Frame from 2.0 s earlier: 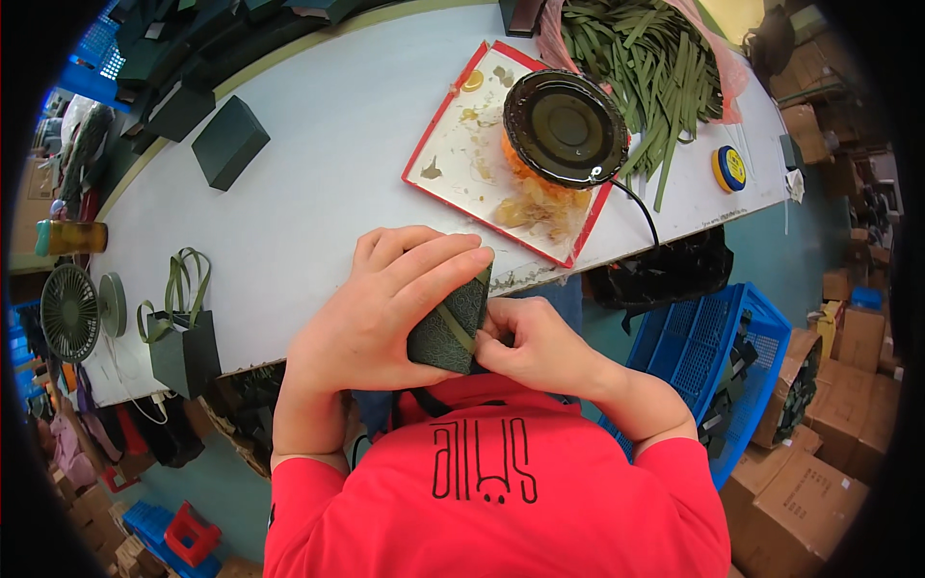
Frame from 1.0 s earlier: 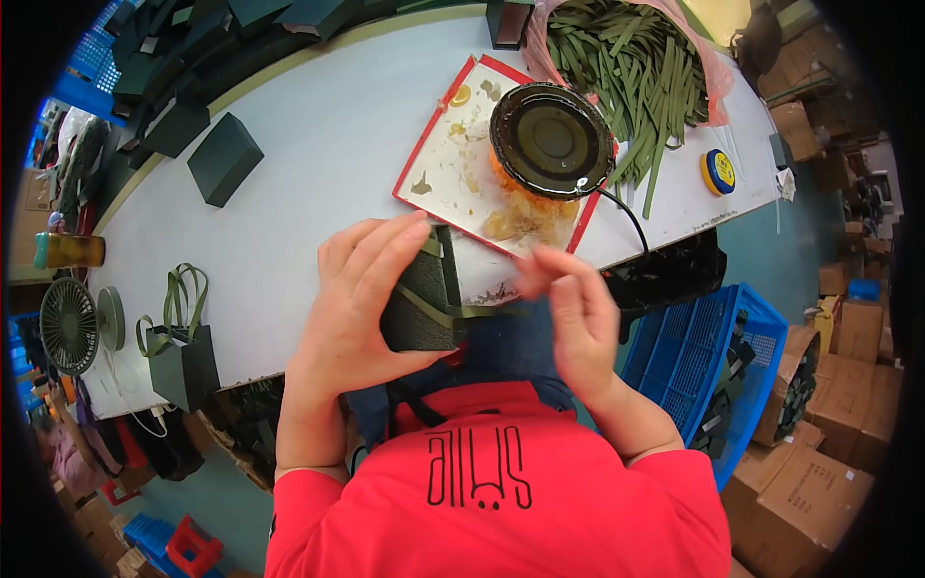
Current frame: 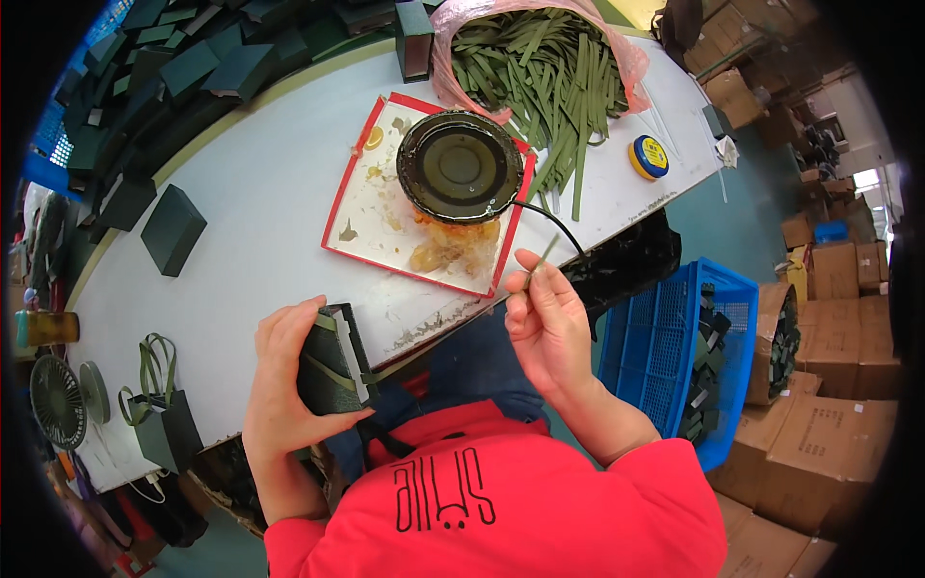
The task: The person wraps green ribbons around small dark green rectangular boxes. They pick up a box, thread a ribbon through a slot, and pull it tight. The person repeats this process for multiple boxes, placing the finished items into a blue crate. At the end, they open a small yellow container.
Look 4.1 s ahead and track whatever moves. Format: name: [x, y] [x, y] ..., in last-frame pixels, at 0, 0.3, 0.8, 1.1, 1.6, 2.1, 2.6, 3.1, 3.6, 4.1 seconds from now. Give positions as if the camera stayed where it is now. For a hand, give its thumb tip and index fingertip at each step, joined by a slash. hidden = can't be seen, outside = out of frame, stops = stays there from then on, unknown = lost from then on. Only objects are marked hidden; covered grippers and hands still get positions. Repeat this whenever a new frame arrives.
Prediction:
dark green box with ribbon handle: [335, 361] [339, 358] [359, 360] [359, 359] [372, 362] [383, 379] [385, 379] [383, 376] [400, 375] [388, 376]
olive green ribbon: [484, 315] [477, 315] [468, 327] [467, 329] [460, 375] [462, 397] [458, 390] [452, 368] [439, 378] [460, 363]
left hand: [360, 407]/[319, 305] [366, 400]/[327, 301] [378, 403]/[353, 301] [377, 404]/[352, 302] [395, 407]/[371, 297] [399, 421]/[389, 310] [395, 416]/[398, 316] [394, 411]/[394, 318] [399, 407]/[410, 324] [394, 408]/[394, 320]
right hand: [545, 268]/[519, 252] [536, 240]/[519, 240] [496, 222]/[488, 244] [492, 220]/[485, 244] [458, 322]/[456, 333] [417, 340]/[433, 355] [427, 327]/[426, 341] [442, 326]/[451, 309] [431, 322]/[432, 327] [460, 313]/[455, 334]

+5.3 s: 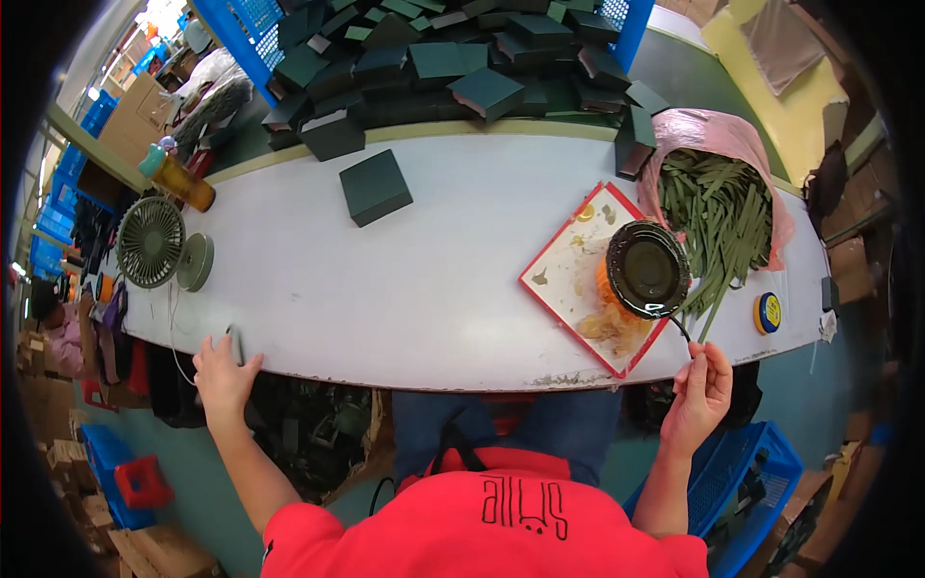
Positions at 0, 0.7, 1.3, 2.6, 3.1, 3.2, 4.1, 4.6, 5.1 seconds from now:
small dark green box: [634, 142] [625, 153] [440, 216] [428, 265] [428, 265] [428, 265] [452, 290] [474, 307] [492, 314]
olive green ribbon: hidden hidden hidden hidden hidden hidden [684, 317] [741, 333] [667, 319]
left hand: [259, 358]/[229, 336] [630, 145]/[666, 139] [426, 241]/[437, 197] [654, 428]/[659, 421] [621, 451]/[625, 443] [611, 453]/[629, 445] [441, 321]/[443, 249] [460, 341]/[470, 266] [482, 348]/[494, 275]
right hand: [702, 358]/[705, 341] [719, 367]/[723, 359] [729, 341]/[728, 335] [610, 450]/[618, 441] [798, 443]/[809, 438] [798, 408]/[804, 402] [681, 312]/[684, 304] [739, 339]/[740, 325] [668, 323]/[659, 327]

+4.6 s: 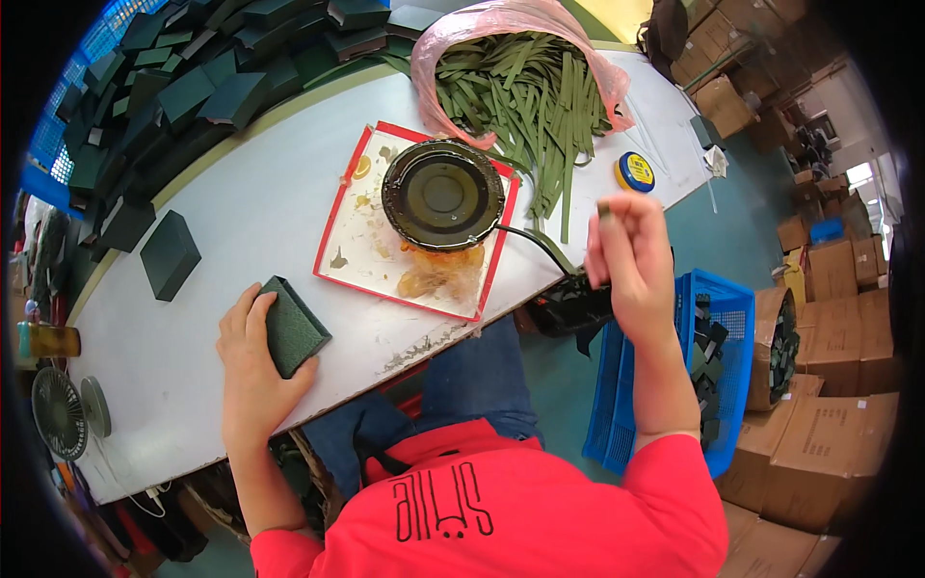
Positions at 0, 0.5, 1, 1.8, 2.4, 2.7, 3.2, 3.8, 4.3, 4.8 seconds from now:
small dark green box: [291, 327] [310, 324] [311, 325] [317, 369] [345, 380] [358, 381] [336, 361] [336, 388] [340, 387] [348, 385]
olive green ribbon: [603, 217] [504, 238] [494, 243] [389, 394] [393, 408] [396, 396] [402, 372] [461, 360] [450, 343] [450, 342]
left hand: [304, 362]/[270, 287] [327, 357]/[296, 283] [329, 356]/[298, 284] [352, 409]/[310, 309] [368, 419]/[346, 316] [376, 415]/[369, 329] [366, 398]/[324, 303] [363, 429]/[325, 338] [367, 428]/[328, 337] [375, 428]/[339, 335]
right hand: [603, 224]/[597, 209] [506, 242]/[500, 250] [494, 243]/[495, 254] [395, 399]/[405, 399] [387, 404]/[410, 408] [391, 402]/[416, 415] [452, 414]/[443, 422] [541, 299]/[516, 283] [489, 265]/[482, 271] [484, 245]/[482, 261]

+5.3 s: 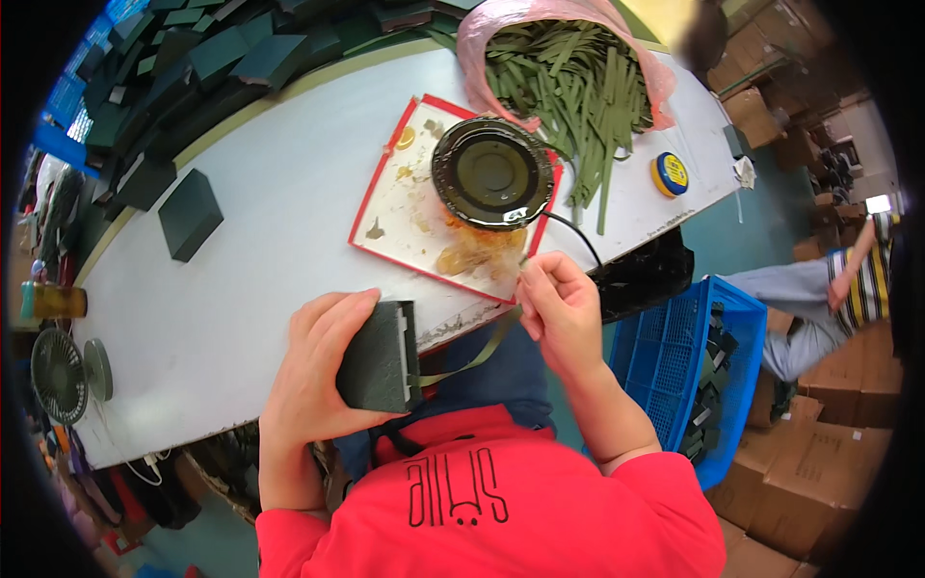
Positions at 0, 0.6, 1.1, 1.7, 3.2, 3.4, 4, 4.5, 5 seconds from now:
small dark green box: [380, 357] [408, 365] [405, 368] [404, 363] [547, 369] [542, 363] [467, 359] [422, 382] [403, 376]
olive green ribbon: [490, 345] [478, 387] [472, 387] [465, 397] [576, 367] [570, 370] [545, 354] [476, 402] [462, 341]
blue plastic crate of boxes: [689, 374] [689, 374] [689, 374] [689, 374] [690, 388] [693, 389] [670, 359] stops
left hand: [397, 401]/[377, 299] [420, 407]/[414, 300] [413, 406]/[413, 310] [395, 400]/[417, 305] [551, 435]/[530, 272] [543, 430]/[529, 264] [470, 413]/[472, 292] [429, 414]/[429, 327] [414, 410]/[402, 320]
right hand: [525, 266]/[521, 277] [453, 329]/[460, 337] [444, 334]/[458, 339] [438, 345]/[440, 358] [657, 458]/[656, 461] [638, 407]/[642, 418] [691, 359]/[684, 354] [460, 342]/[467, 337] [476, 371]/[478, 360]

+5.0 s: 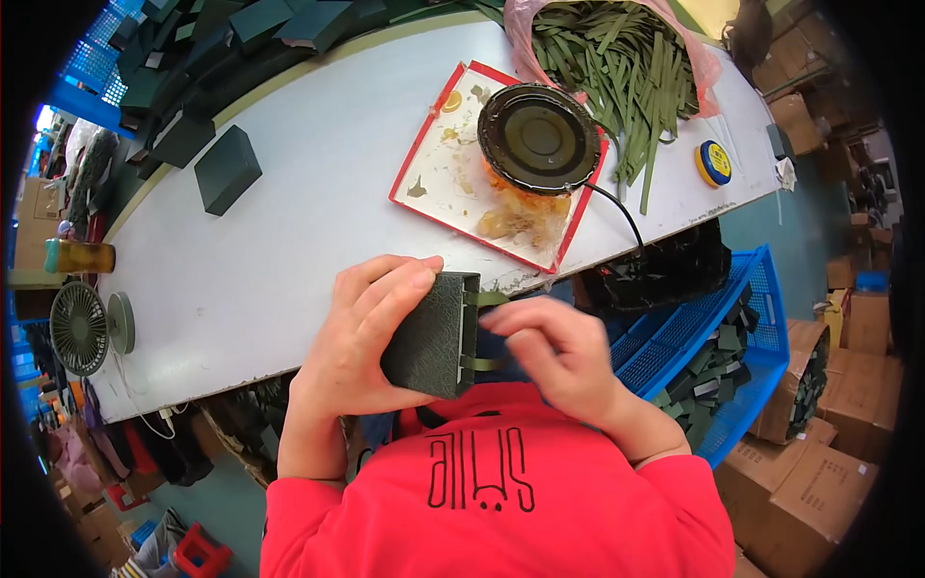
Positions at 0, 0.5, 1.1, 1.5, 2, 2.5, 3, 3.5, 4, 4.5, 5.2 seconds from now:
small dark green box: [432, 335] [348, 294] [306, 273] [309, 279] [316, 274] [327, 277] [350, 273] [349, 273] [413, 303] [419, 310] [412, 309]
olive green ribbon: [496, 303] [450, 267] [258, 208] [307, 218] [296, 215] [319, 233] [336, 224] [337, 224] [419, 231] [426, 234] [414, 240]
olive green ribbon: hidden hidden [651, 174] [628, 185] [636, 177] [662, 243] [581, 196] [590, 198] [473, 325] [459, 345] [488, 335]
left hand: [440, 375]/[436, 274] [367, 339]/[315, 239] [265, 280]/[259, 287] [344, 308]/[326, 297] [346, 312]/[315, 234] [350, 318]/[326, 246] [372, 314]/[350, 241] [373, 314]/[347, 239] [434, 355]/[427, 256] [440, 362]/[438, 264] [433, 355]/[427, 268]
right hand: [508, 336]/[511, 326] [695, 228]/[690, 231] [652, 203]/[655, 196] [640, 192]/[645, 184] [646, 171]/[649, 166] [686, 235]/[687, 217] [586, 192]/[578, 203] [597, 197]/[595, 207] [480, 329]/[487, 328] [456, 347]/[474, 351] [555, 263]/[536, 252]

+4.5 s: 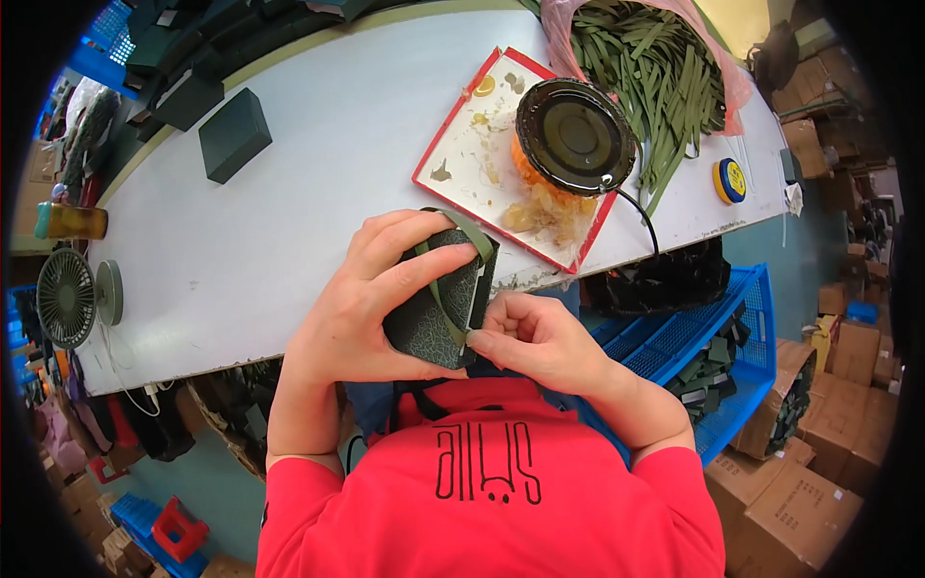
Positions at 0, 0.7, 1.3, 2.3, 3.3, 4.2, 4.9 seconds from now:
small dark green box: [441, 301] [432, 299] [448, 303] [427, 308] [426, 303] [422, 300] [449, 320]
olive green ribbon: [455, 221] [441, 226] [461, 232] [418, 236] [423, 238] [417, 235] [459, 243]
olive green ribbon: [476, 340] [504, 331] [481, 338] [518, 321] [512, 290] [516, 295] [499, 357]
left hand: [455, 357]/[468, 254] [447, 348]/[455, 257] [454, 342]/[472, 268] [452, 360]/[435, 266] [448, 365]/[436, 263] [447, 358]/[433, 263] [462, 368]/[463, 259]
right hand: [473, 342]/[490, 347] [580, 265]/[561, 251] [482, 310]/[478, 322] [543, 314]/[510, 280] [601, 211]/[588, 215] [594, 220]/[586, 236] [497, 290]/[503, 298]

